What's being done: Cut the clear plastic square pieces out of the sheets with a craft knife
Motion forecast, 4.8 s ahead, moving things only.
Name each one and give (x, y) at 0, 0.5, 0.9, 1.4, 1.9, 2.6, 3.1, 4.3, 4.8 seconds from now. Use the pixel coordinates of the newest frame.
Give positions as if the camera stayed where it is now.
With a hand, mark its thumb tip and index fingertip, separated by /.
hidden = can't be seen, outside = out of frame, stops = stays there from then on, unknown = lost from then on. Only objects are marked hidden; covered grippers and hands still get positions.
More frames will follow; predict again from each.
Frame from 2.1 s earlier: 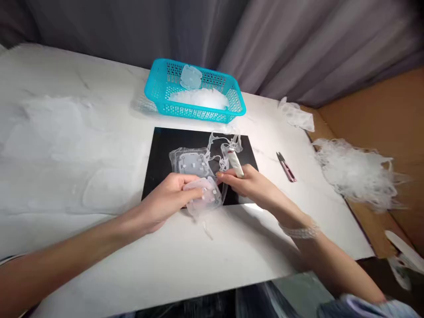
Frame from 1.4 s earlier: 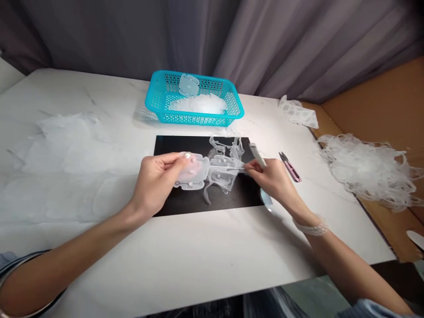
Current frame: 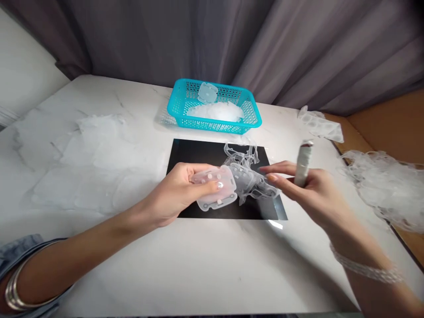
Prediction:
craft knife with white wrapped handle: (302, 168) (283, 156) (289, 159) (299, 162) (318, 172) (312, 167) (296, 102) (282, 170) (289, 153)
clear plastic square piece: (216, 187) (226, 181) (229, 184) (231, 179) (235, 185) (235, 186) (245, 128) hidden hidden
clear plastic square piece: (244, 178) (244, 178) (244, 178) (244, 178) (244, 178) (244, 178) (244, 178) (222, 185) (217, 183)
stringy clear plastic sheet frame: (248, 172) (248, 172) (248, 172) (248, 172) (248, 172) (248, 172) (248, 172) (241, 179) (242, 172)
left hand: (228, 181)/(233, 178) (216, 168)/(223, 167) (214, 168)/(220, 166) (211, 157)/(218, 164) (206, 171)/(217, 150) (212, 188)/(220, 165) (201, 164)/(207, 157) (199, 194)/(206, 191) (206, 219)/(219, 203)
right hand: (267, 175)/(263, 173) (245, 176)/(250, 184) (248, 178)/(254, 187) (250, 174)/(248, 178) (265, 180)/(248, 178) (267, 180)/(251, 176) (256, 120)/(257, 125) (271, 174)/(274, 191) (272, 165)/(282, 168)

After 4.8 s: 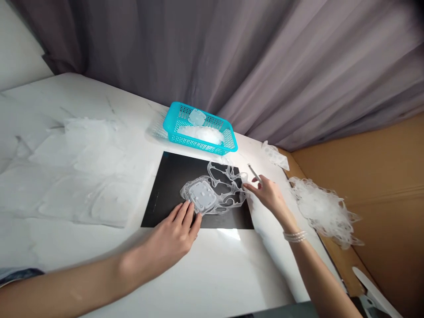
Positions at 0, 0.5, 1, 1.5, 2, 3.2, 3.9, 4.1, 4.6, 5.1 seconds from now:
craft knife with white wrapped handle: (256, 175) (243, 201) (229, 215) (233, 239) (226, 235) (265, 200) (259, 207) (241, 193) (254, 202) (255, 208)
clear plastic square piece: (201, 195) (198, 193) (198, 193) (198, 193) (198, 193) (210, 192) (197, 208) (200, 206) stops
stringy clear plastic sheet frame: (222, 187) (214, 189) (214, 189) (214, 189) (214, 189) (214, 187) (216, 191) (216, 194) (218, 184) (220, 182)
left hand: (187, 230)/(200, 214) (191, 230)/(194, 206) (189, 233)/(195, 210) (188, 232)/(195, 209) (190, 226)/(193, 208) (193, 190)/(197, 185) (205, 202)/(209, 202) (206, 199)/(209, 201) (207, 193)/(209, 193) (206, 192)/(209, 189)
right hand: (244, 183)/(251, 186) (222, 189)/(211, 196) (201, 205)/(196, 205) (204, 213)/(199, 212) (201, 210)/(194, 208) (239, 194)/(232, 191) (230, 180)/(233, 194) (208, 181)/(226, 185) (221, 195)/(214, 192) (219, 197)/(207, 195)

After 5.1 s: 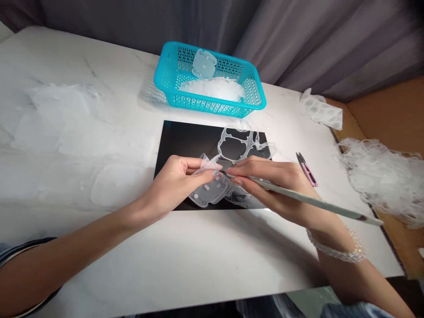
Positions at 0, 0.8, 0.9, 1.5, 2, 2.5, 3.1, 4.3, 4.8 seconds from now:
craft knife with white wrapped handle: (301, 197) (237, 148) (234, 147) (234, 139) (253, 149) (269, 133) (240, 143) (244, 174) (303, 138)
clear plastic square piece: (210, 186) (208, 181) (208, 180) (210, 171) (214, 173) (212, 164) (215, 174) (216, 200) (220, 187)
stringy clear plastic sheet frame: (238, 155) (238, 174) (237, 174) (235, 169) (242, 156) (235, 162) (237, 161) (233, 157) (247, 192)
left hand: (220, 170)/(224, 166) (219, 165)/(215, 170) (220, 165)/(216, 169) (229, 174)/(223, 182) (223, 158)/(223, 163) (240, 164)/(235, 161) (236, 159)/(231, 166) (245, 200)/(243, 214) (242, 181)/(250, 161)
right hand: (238, 179)/(221, 176) (221, 163)/(222, 170) (223, 162)/(221, 169) (236, 147)/(233, 157) (232, 169)/(238, 182) (230, 153)/(244, 169) (233, 156)/(236, 162) (233, 160)/(230, 167) (246, 170)/(242, 175)

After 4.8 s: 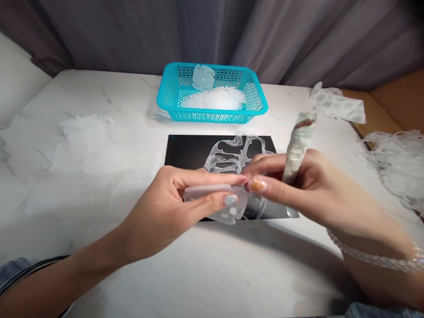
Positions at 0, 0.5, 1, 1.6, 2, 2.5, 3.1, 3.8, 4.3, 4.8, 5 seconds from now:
craft knife with white wrapped handle: (297, 150) (313, 145) (318, 118) (300, 135) (380, 151) outside (256, 54) (282, 152) outside outside (246, 116)
clear plastic square piece: (219, 201) (216, 199) (234, 177) (230, 170) (238, 168) (240, 169) (219, 88) hidden hidden hidden hidden
stringy clear plastic sheet frame: (235, 163) (235, 163) (235, 163) (235, 163) (235, 163) (235, 163) (235, 163) (318, 228) outside hidden hidden
left hand: (238, 196)/(246, 175) (229, 188)/(235, 183) (217, 171)/(228, 176) (209, 165)/(216, 167) (199, 176)/(217, 192) unknown
right hand: (241, 185)/(241, 188) (238, 188)/(236, 188) (256, 153)/(252, 158) (245, 167)/(244, 174) (273, 167)/(258, 163) (274, 165)/(251, 163) (234, 76)/(235, 85) (284, 167)/(285, 164) outside outside/(403, 87) (233, 121)/(237, 134)

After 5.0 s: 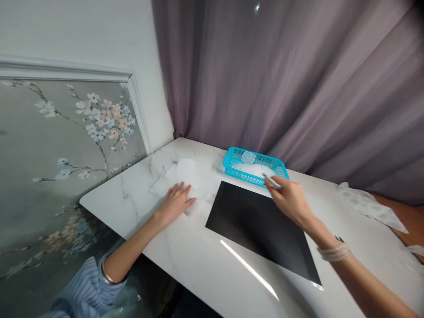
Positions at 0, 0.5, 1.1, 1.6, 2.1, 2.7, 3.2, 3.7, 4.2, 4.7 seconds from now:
craft knife with white wrapped handle: (272, 182) (204, 183) (208, 165) (231, 157) (278, 185) (349, 225) (274, 245) (323, 284) outside (397, 252)
clear plastic sheet of eight squares: (184, 194) (181, 192) (175, 172) (198, 174) (248, 204) (270, 207) (250, 215) stops
left hand: (193, 198)/(191, 186) (186, 182)/(185, 179) (182, 148)/(183, 149) (223, 31)/(231, 38) unknown
right hand: (266, 182)/(267, 190) (201, 191)/(203, 188) (206, 169)/(202, 165) (210, 172)/(206, 157) (279, 197)/(237, 209) (319, 232)/(297, 221) (295, 246)/(270, 227) (328, 272)/(311, 256) (400, 272)/(372, 267) (422, 244)/(363, 224)

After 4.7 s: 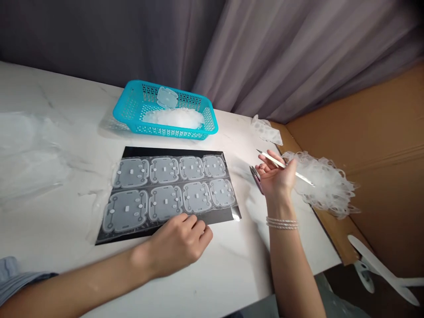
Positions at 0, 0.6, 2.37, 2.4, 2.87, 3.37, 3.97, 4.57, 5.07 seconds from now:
craft knife with white wrapped handle: (285, 168) (268, 167) hidden hidden hidden (293, 239) (242, 168) (227, 171) (219, 185)
right hand: (298, 157)/(269, 152) (264, 150)/(254, 157) unknown

